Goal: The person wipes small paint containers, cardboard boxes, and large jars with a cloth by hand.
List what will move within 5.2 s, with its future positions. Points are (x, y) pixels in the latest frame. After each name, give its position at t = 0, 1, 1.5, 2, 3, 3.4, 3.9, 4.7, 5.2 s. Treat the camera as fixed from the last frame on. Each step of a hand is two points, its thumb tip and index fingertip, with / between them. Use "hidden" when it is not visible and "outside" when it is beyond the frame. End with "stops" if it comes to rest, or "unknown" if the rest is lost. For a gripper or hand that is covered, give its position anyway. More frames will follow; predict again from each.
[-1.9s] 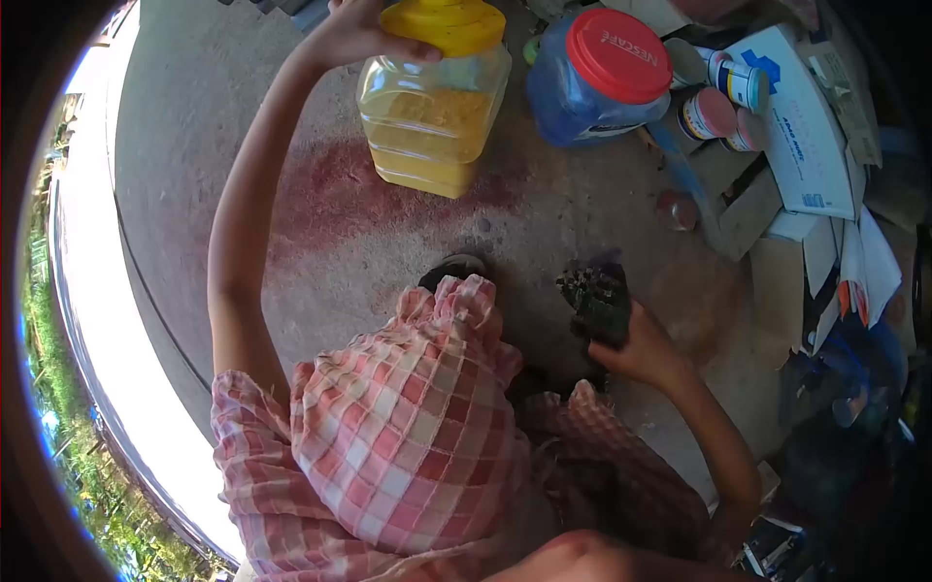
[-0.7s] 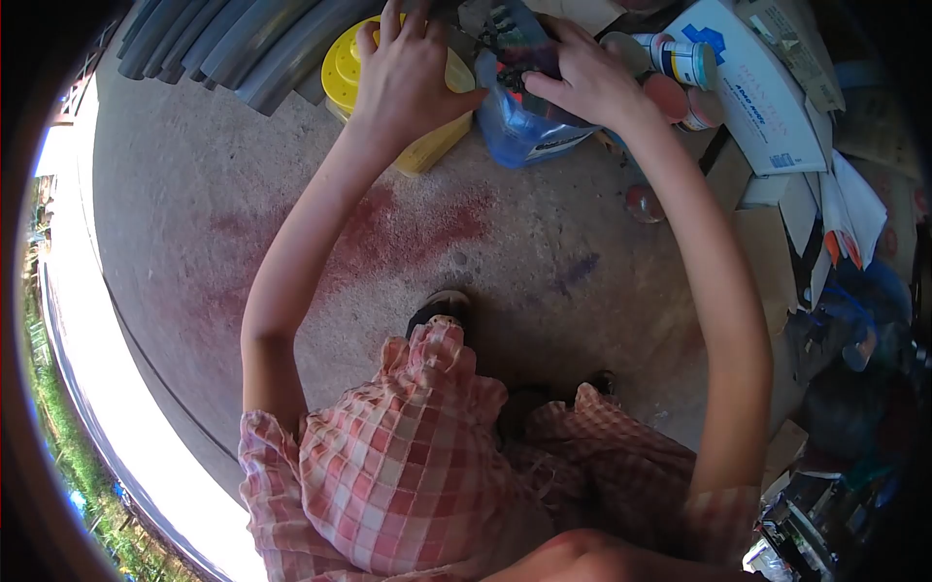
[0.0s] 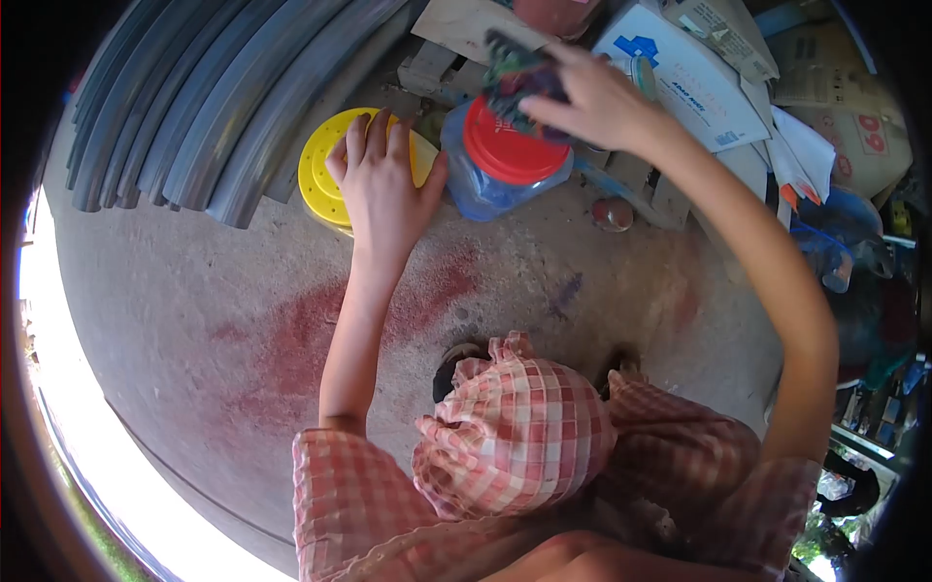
dark multicolored cloth: (521, 83) (694, 94) (744, 107) (712, 71) (682, 97) (716, 101) (724, 101) (747, 109) (679, 118)
teal-lidded paint tub: (567, 90) (567, 90) (569, 82) (658, 51) (693, 106) (701, 107) (705, 110) (671, 138) (648, 152)
left hand: (440, 156)/(401, 120) (566, 116)/(565, 49) (580, 98)/(545, 57) (674, 78)/(652, 48) (713, 137)/(686, 93) (709, 136)/(663, 74) (721, 142)/(674, 88) (689, 168)/(667, 116) (653, 164)/(645, 130)
right hand: (529, 111)/(523, 83) (777, 4)/outside (787, 68)/(765, 54) (717, 60)/(699, 45) (693, 86)/(671, 76) (733, 102)/(695, 79) (740, 105)/(702, 80) (754, 122)/(726, 95) (680, 134)/(661, 117)

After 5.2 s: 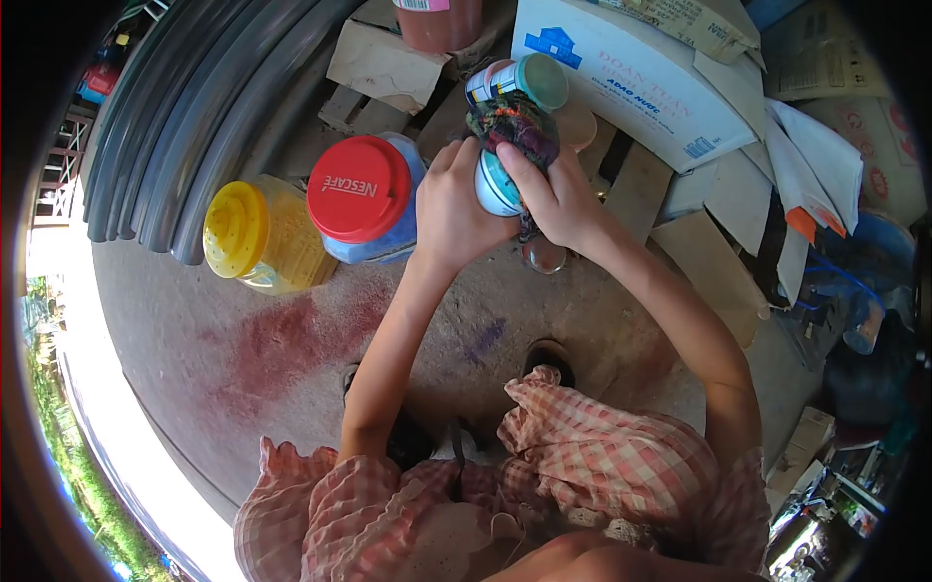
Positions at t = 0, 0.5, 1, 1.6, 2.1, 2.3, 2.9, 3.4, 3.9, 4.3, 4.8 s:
dark multicolored cloth: (514, 128) (601, 122) (510, 205) (555, 198) (570, 145) (531, 158) (524, 176) (590, 157) (603, 139) (609, 133) (612, 121)
teal-lidded paint tub: (501, 183) (519, 191) (480, 207) (523, 199) (497, 192) (508, 215) (505, 207) (479, 163) (444, 114) (443, 131) (443, 131)
pink-lidded paint tub: (509, 141) (509, 141) (509, 141) (509, 141) (509, 141) (509, 141) (509, 141) (509, 141) (509, 141) (509, 141) (518, 162)
left hand: (514, 198)/(493, 154) (536, 209)/(505, 152) (525, 230)/(509, 181) (523, 214)/(520, 156) (525, 227)/(497, 155) (524, 230)/(511, 167) (534, 245)/(509, 189) (486, 142)/(490, 130) (461, 124)/(419, 101) (506, 189)/(467, 154) (545, 180)/(498, 146)
right hand: (503, 154)/(491, 134) (642, 58)/(608, 70) (505, 244)/(490, 147) (557, 153)/(526, 172) (555, 181)/(544, 127) (513, 158)/(512, 136) (518, 192)/(508, 141) (602, 108)/(572, 131) (628, 97)/(597, 104) (638, 93)/(599, 94) (619, 123)/(599, 103)

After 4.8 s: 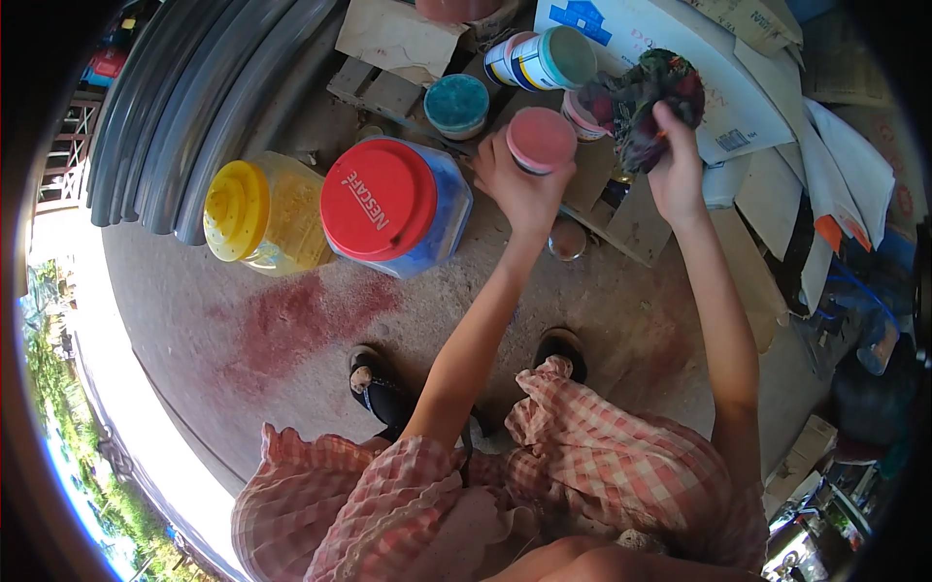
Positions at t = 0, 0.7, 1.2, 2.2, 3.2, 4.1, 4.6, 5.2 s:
dark multicolored cloth: (647, 105) (622, 143) (600, 163) (690, 107) (657, 87) (623, 140) (629, 174) (629, 203)
pink-lidded paint tub: (540, 143) (568, 195) (545, 188) (558, 161) (549, 136) stops
teal-lidded paint tub: (555, 60) (555, 60) (555, 60) (555, 60) (569, 59) (595, 183) (547, 173) (569, 190)
left hand: (568, 163)/(519, 124) (584, 222)/(555, 163) (575, 222)/(534, 158) (583, 191)/(538, 142) (573, 90)/(552, 31) (604, 198)/(583, 151) (597, 223)/(520, 156) (562, 204)/(550, 159)
right hand: (655, 108)/(633, 84) (656, 112)/(616, 105) (612, 139)/(586, 135) (724, 99)/(690, 79) (648, 88)/(651, 67) (612, 126)/(612, 111) (629, 185)/(618, 146) (605, 207)/(614, 162)

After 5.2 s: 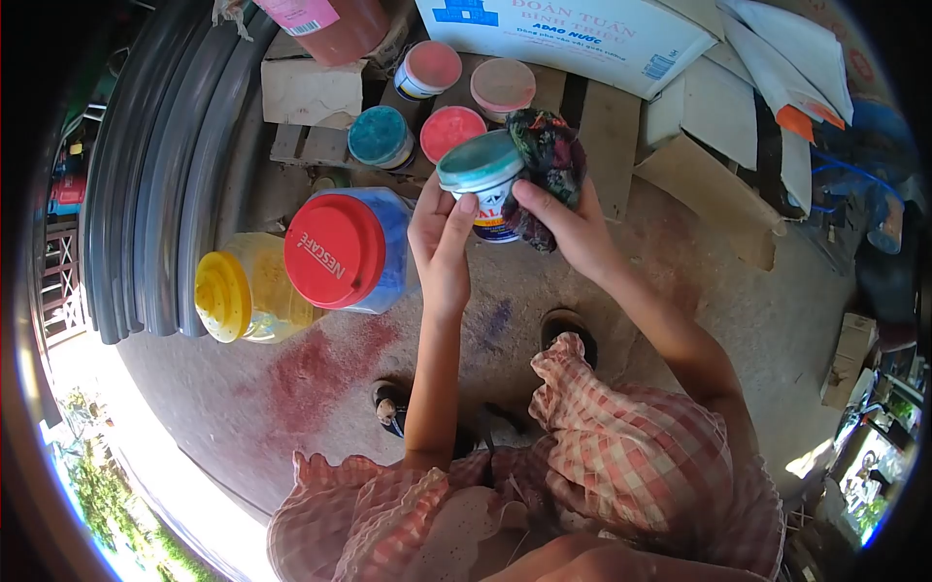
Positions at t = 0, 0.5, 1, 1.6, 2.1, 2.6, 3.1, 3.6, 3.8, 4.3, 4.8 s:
dark multicolored cloth: (546, 172) (520, 196) (529, 219) (573, 227) (632, 207) (569, 159) (595, 113) (696, 234) (703, 238) outside (587, 37)
teal-lidded paint tub: (485, 182) (463, 209) (481, 219) (545, 253) (587, 236) (545, 188) (562, 172) stops
pink-lidded paint tub: (502, 89) (502, 89) (502, 89) (502, 89) (502, 89) (502, 89) (509, 86) (528, 80) (536, 66) (450, 14) (499, 56)
left hand: (474, 200)/(461, 159) (486, 226)/(449, 166) (499, 243)/(483, 170) (563, 253)/(540, 212) (614, 266)/(554, 195) (580, 205)/(532, 150) (525, 129)/(460, 71) (543, 101)/(499, 58) (560, 98)/(517, 33) outside (487, 57)/(506, 29)
right hand: (519, 186)/(521, 138) (500, 214)/(500, 161) (497, 258)/(512, 179) (563, 224)/(552, 209) (650, 182)/(623, 178) (563, 187)/(572, 137) (589, 119)/(601, 93) (708, 225)/(702, 210) (714, 239)/(705, 220) outside (564, 42)/(571, 38)

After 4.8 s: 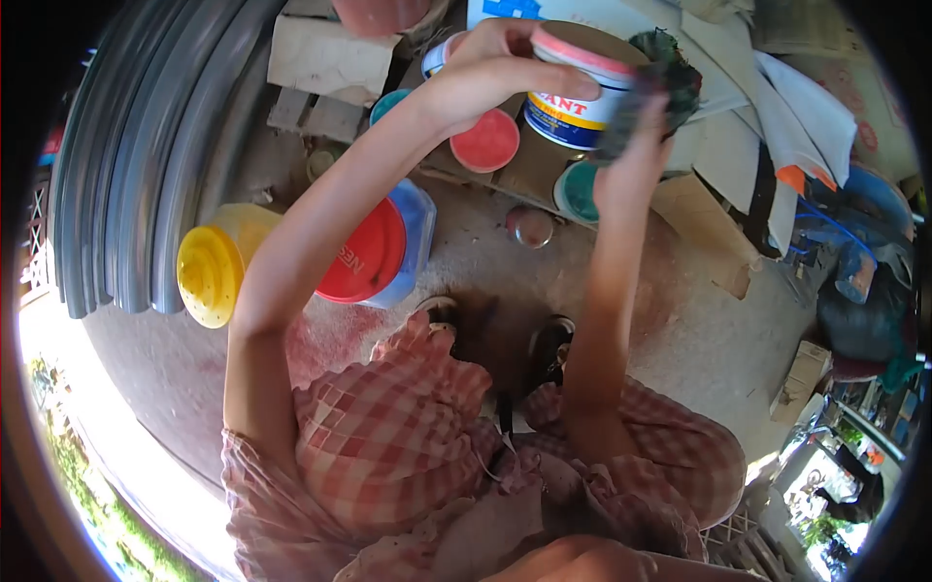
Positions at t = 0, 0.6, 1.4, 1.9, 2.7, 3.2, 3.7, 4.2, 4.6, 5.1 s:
dark multicolored cloth: (655, 87) (648, 93) (649, 124) (650, 118) (653, 121) (639, 101) (594, 66) (546, 88) (638, 101) (534, 142)
pink-lidded paint tub: (580, 87) (568, 88) (588, 99) (567, 107) (548, 113) (529, 101) (524, 108) (472, 122) (516, 132) (474, 146)
left hand: (578, 91)/(591, 61) (574, 106)/(562, 81) (555, 97)/(561, 77) (578, 119)/(578, 93) (523, 71)/(557, 84) (532, 159)/(547, 79) (522, 139)/(529, 63) (503, 154)/(510, 75) (524, 169)/(525, 85) (501, 174)/(512, 90)
right hand: (638, 90)/(635, 79) (617, 72)/(641, 67) (609, 117)/(630, 95) (615, 113)/(627, 89) (630, 114)/(643, 84) (599, 132)/(609, 70) (583, 49)/(570, 46) (508, 104)/(546, 53) (696, 89)/(653, 72) (502, 173)/(548, 84)

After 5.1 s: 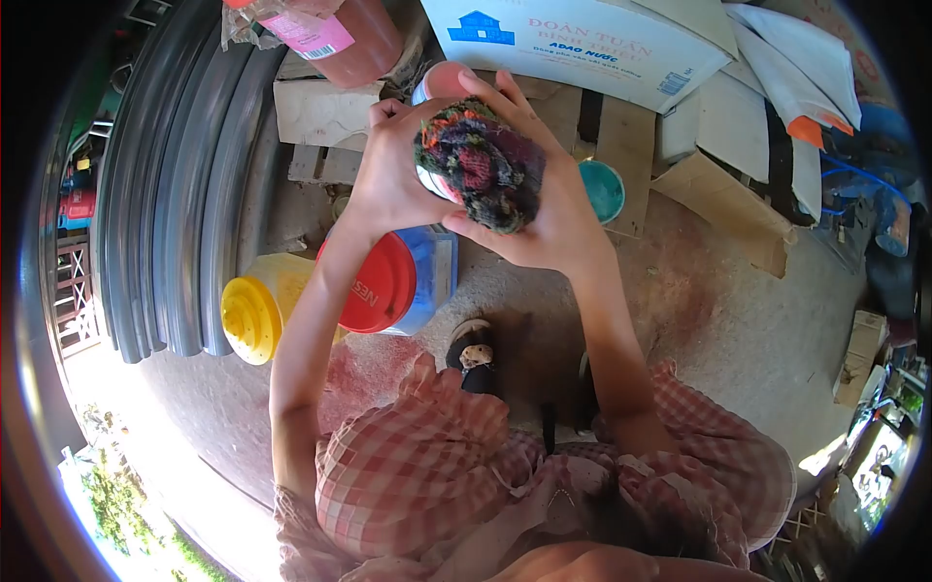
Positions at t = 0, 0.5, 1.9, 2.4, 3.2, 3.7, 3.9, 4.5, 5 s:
dark multicolored cloth: (481, 160) (589, 129) (693, 149) (679, 147) (405, 60) (406, 69) (403, 117) (505, 27) (503, 40)
pink-lidded paint tub: (444, 175) (503, 148) (541, 117) stops
pink-lidded paint tub: (443, 84) (443, 84) (443, 84) (446, 92) (391, 122) (424, 141) (411, 165) (428, 122) (418, 124)
left hand: (476, 195)/(463, 114) (507, 183)/(501, 103) (428, 98)/(418, 42) (445, 116)/(440, 69) (456, 135)/(386, 94) (480, 152)/(424, 96) (473, 168)/(445, 117) (474, 152)/(410, 106) (464, 152)/(401, 103)
right hand: (457, 196)/(480, 101) (620, 102)/(577, 91) (701, 118)/(701, 111) (728, 134)/(682, 106) (368, 71)/(419, 55) (374, 81)/(386, 64) (413, 166)/(397, 101) (484, 30)/(476, 18) (478, 11)/(471, 28)

